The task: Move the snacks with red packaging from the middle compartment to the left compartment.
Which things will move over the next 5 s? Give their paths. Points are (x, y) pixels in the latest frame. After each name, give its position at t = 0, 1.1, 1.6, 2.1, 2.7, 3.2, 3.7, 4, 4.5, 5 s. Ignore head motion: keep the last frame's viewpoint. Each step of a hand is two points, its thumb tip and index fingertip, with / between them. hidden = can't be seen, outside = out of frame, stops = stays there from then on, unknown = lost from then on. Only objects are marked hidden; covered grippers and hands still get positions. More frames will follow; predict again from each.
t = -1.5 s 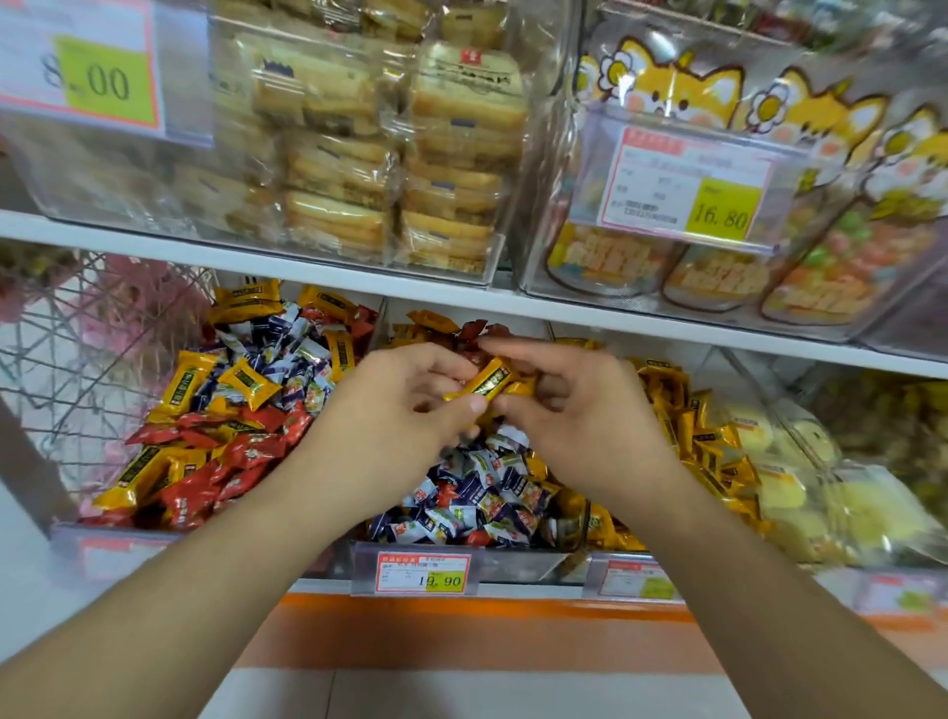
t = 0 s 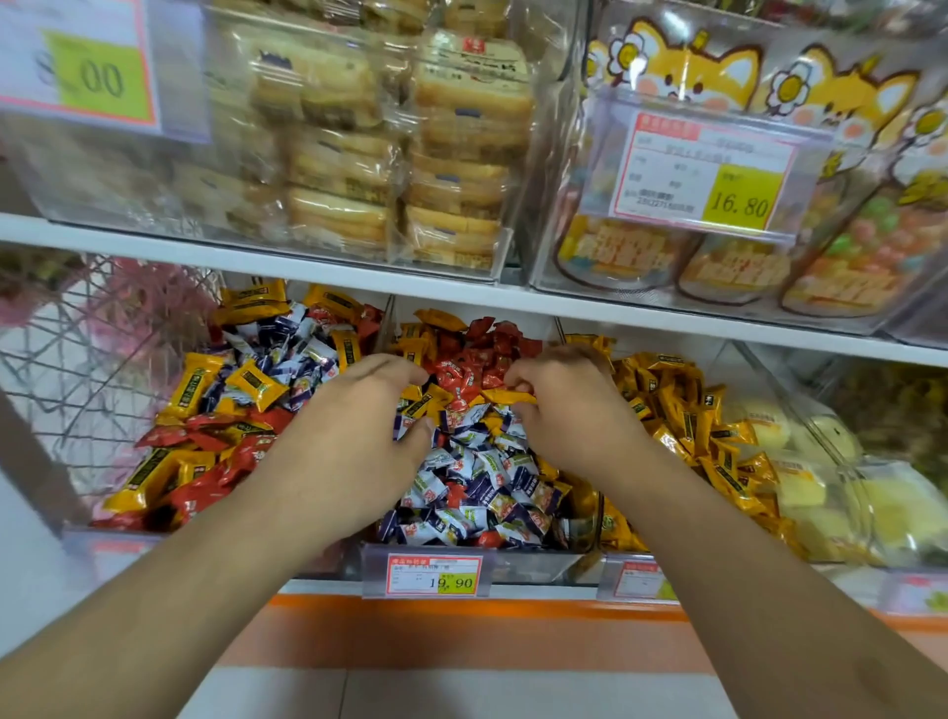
yellow wrapped candy: hidden (538, 430) (510, 432) (504, 423) (646, 411) (647, 415) hidden hidden hidden hidden
yellow wrapped candy: hidden hidden hidden hidden (553, 450) (553, 453) (621, 392) (683, 441) (646, 424) hidden
yellow wrapped candy: hidden hidden hidden hidden hidden hidden (577, 460) (557, 452) (557, 440) (530, 409)
left hand: (433, 413)/(429, 362) (523, 465)/(531, 441) (485, 441)/(504, 428) (471, 422)/(486, 394) (535, 444)/(553, 418) (540, 439)/(548, 435) (575, 420)/(567, 415) (555, 471)/(548, 463) (530, 402)/(540, 411) (518, 381)/(523, 384)
right hand: (517, 404)/(509, 382) (562, 419)/(543, 392) (524, 424)/(523, 406) (505, 430)/(514, 418) (626, 402)/(625, 376) (628, 407)/(623, 380) (617, 413)/(621, 391) (668, 437)/(667, 401) (628, 425)/(624, 393) (633, 392)/(640, 355)

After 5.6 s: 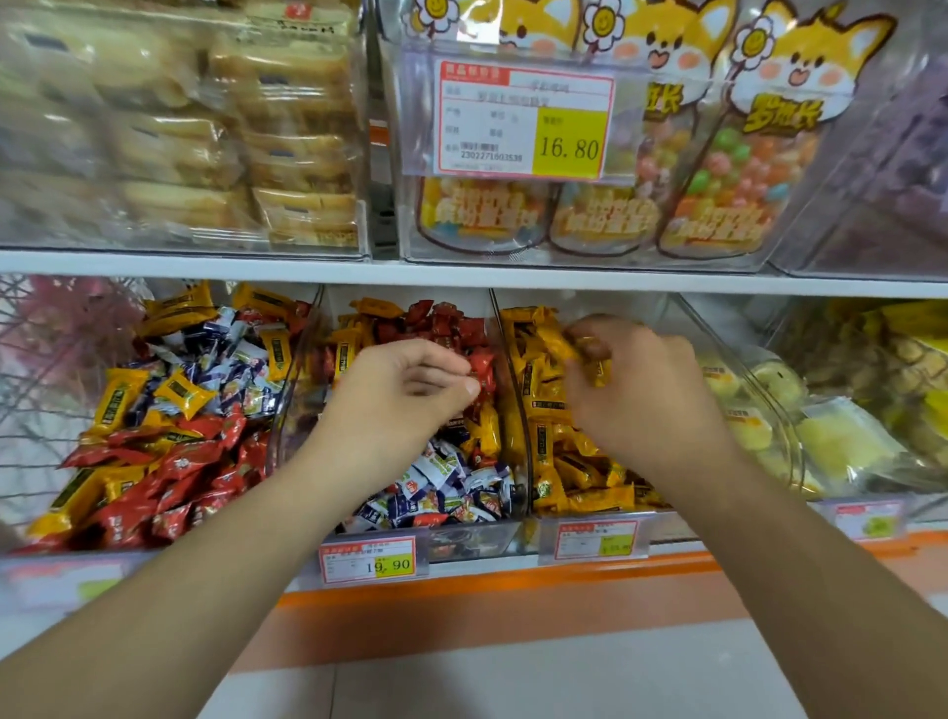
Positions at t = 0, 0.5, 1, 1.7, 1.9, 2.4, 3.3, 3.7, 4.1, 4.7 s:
yellow wrapped candy: (557, 345) (604, 376) hidden hidden hidden hidden hidden hidden hidden hidden
yellow wrapped candy: (487, 430) (494, 436) (502, 369) (585, 384) hidden hidden hidden hidden hidden hidden
yellow wrapped candy: hidden hidden hidden hidden (473, 432) (473, 432) (473, 432) (429, 393) (430, 375) (501, 359)
left hand: (474, 386)/(472, 374) (490, 412)/(490, 410) (485, 363)/(485, 353) (467, 435)/(472, 437) (474, 432)/(488, 419) (468, 405)/(471, 410) (349, 426)/(345, 343) (341, 431)/(337, 355) (361, 403)/(364, 357) (428, 378)/(423, 372)
right hand: (571, 362)/(564, 329) (598, 380)/(591, 344) (490, 390)/(498, 361) (569, 377)/(570, 351) (560, 380)/(564, 356) (556, 383)/(555, 362) (455, 384)/(443, 339) (423, 406)/(409, 380) (441, 349)/(449, 347) (522, 374)/(519, 352)

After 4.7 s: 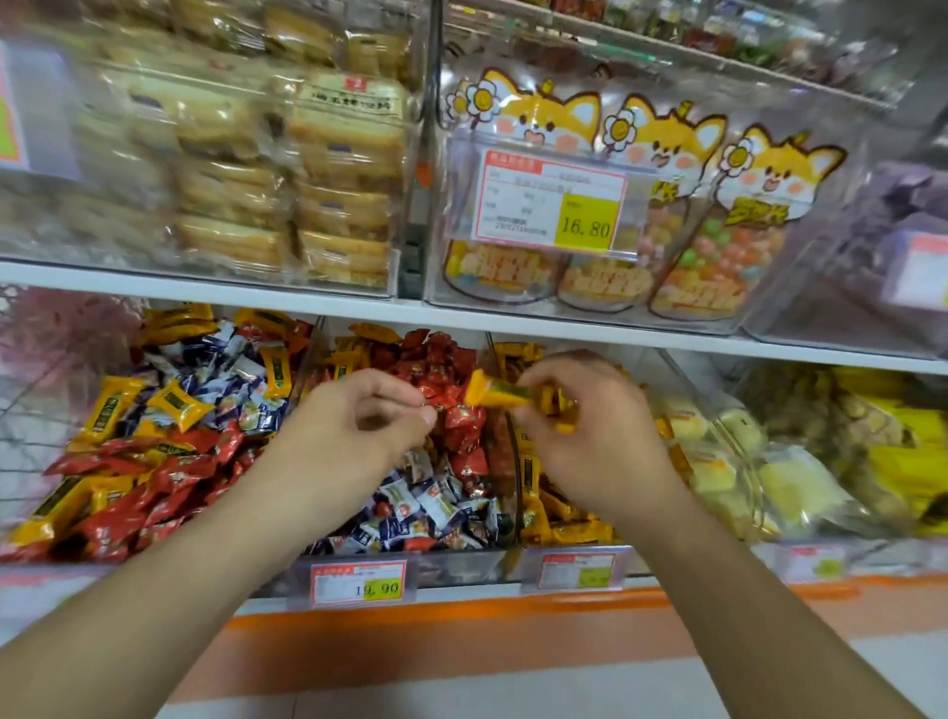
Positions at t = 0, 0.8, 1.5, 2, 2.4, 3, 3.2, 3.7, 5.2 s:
yellow wrapped candy: hidden (345, 411) (426, 425) (556, 368) hidden hidden hidden hidden hidden
yellow wrapped candy: hidden hidden hidden (362, 413) (362, 413) (355, 421) (362, 424) (362, 397) (600, 389)
left hand: (434, 409)/(429, 403) (320, 436)/(312, 362) (429, 425)/(417, 413) (333, 419)/(318, 346) (324, 433)/(313, 355) (321, 430)/(310, 357) (322, 431)/(311, 357) (338, 415)/(342, 349) (326, 411)/(306, 344)
right hand: (518, 410)/(517, 389) (435, 440)/(446, 441) (429, 445)/(425, 385) (537, 381)/(556, 353) (363, 473)/(344, 431) (368, 427)/(351, 390) (368, 434)/(352, 396) (376, 409)/(367, 386) (570, 392)/(589, 377)

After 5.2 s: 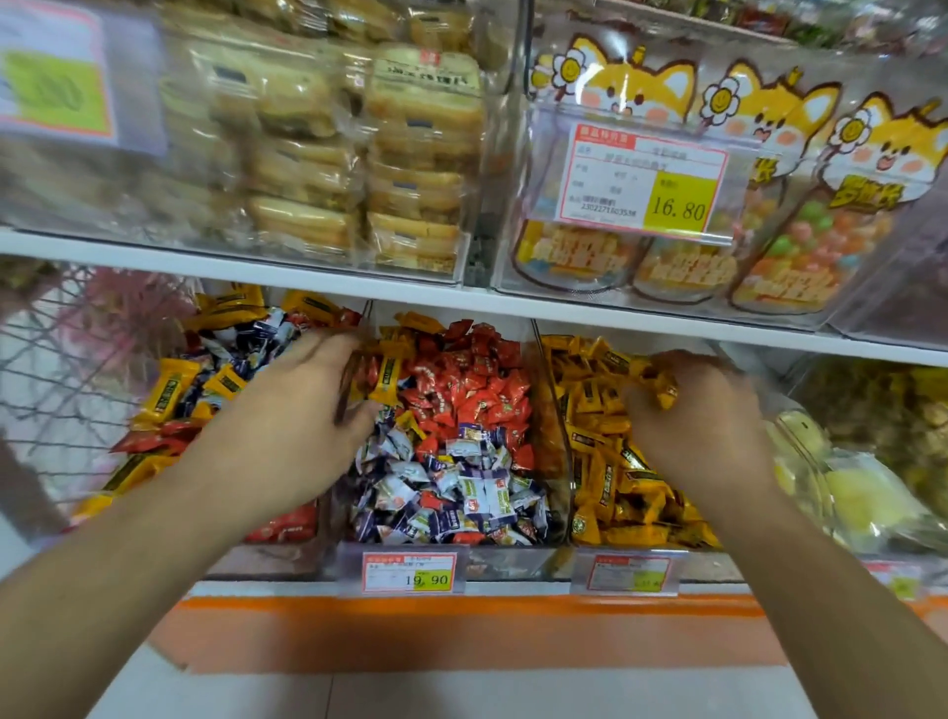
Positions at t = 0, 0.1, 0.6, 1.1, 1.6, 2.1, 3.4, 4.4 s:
yellow wrapped candy: (658, 385) (618, 385) hidden hidden hidden hidden hidden hidden
yellow wrapped candy: (388, 371) (388, 371) (388, 371) (394, 363) (437, 345) (620, 376) hidden hidden
yellow wrapped candy: (421, 322) (421, 322) (421, 322) (435, 323) (451, 324) (617, 353) hidden hidden
yellow wrapped candy: hidden hidden hidden hidden (403, 340) (403, 340) (413, 345) (660, 376)
left hand: (380, 398)/(359, 331) (368, 403)/(348, 332) (362, 395)/(358, 351) (361, 398)/(357, 359) (360, 395)/(357, 340) (420, 415)/(430, 358) (378, 404)/(349, 324) (489, 417)/(499, 386)
right hand: (627, 387)/(645, 373) (590, 388)/(603, 358) (381, 364)/(395, 307) (374, 388)/(371, 333) (420, 358)/(422, 317) (593, 380)/(614, 360) (399, 367)/(382, 345) (635, 375)/(644, 352)

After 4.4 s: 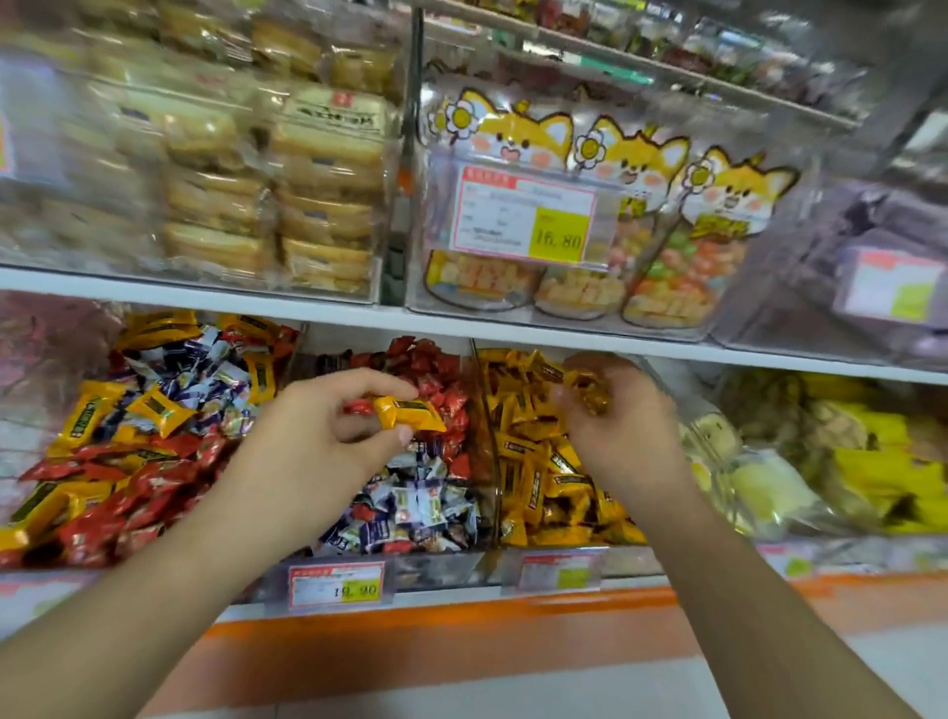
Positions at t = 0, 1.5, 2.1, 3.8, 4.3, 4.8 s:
yellow wrapped candy: hidden (337, 434) (353, 406) hidden hidden hidden
yellow wrapped candy: hidden hidden hidden (374, 473) (368, 473) (383, 452)
left hand: (412, 430)/(421, 400) (292, 440)/(286, 358) (338, 426)/(342, 374) unknown
right hand: (555, 385)/(564, 364) (348, 444)/(326, 411) (387, 396)/(398, 391) (431, 469)/(408, 453) (387, 466)/(360, 455) (409, 432)/(390, 439)

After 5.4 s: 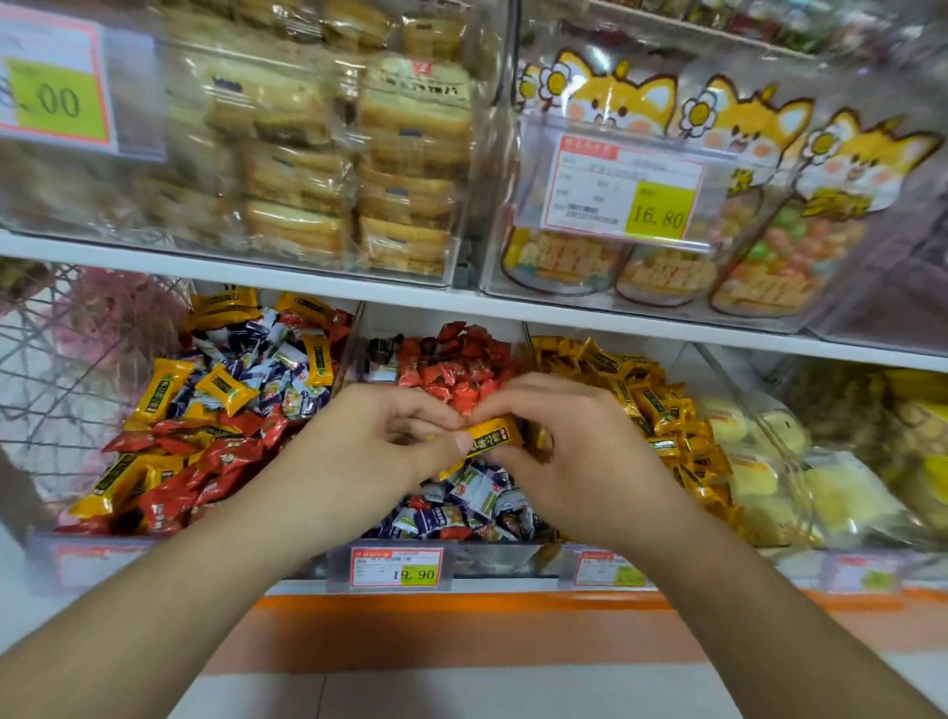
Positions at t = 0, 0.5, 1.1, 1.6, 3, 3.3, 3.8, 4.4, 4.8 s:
yellow wrapped candy: (480, 442) (579, 382) hidden hidden hidden hidden hidden hidden hidden
yellow wrapped candy: hidden hidden (399, 439) (427, 404) hidden hidden hidden hidden hidden
left hand: (471, 437)/(472, 426) (346, 409)/(349, 344) (344, 406)/(349, 344) (358, 407)/(373, 349) (363, 435)/(367, 364) (363, 435)/(367, 366) (365, 439)/(370, 370) (368, 440)/(373, 374) (380, 437)/(394, 385)
right hand: (490, 450)/(471, 416) (557, 385)/(562, 345) (395, 444)/(392, 433) (458, 386)/(446, 395) (400, 485)/(392, 453) (469, 434)/(459, 414) (432, 480)/(403, 467) (434, 487)/(408, 478) (425, 470)/(403, 448)

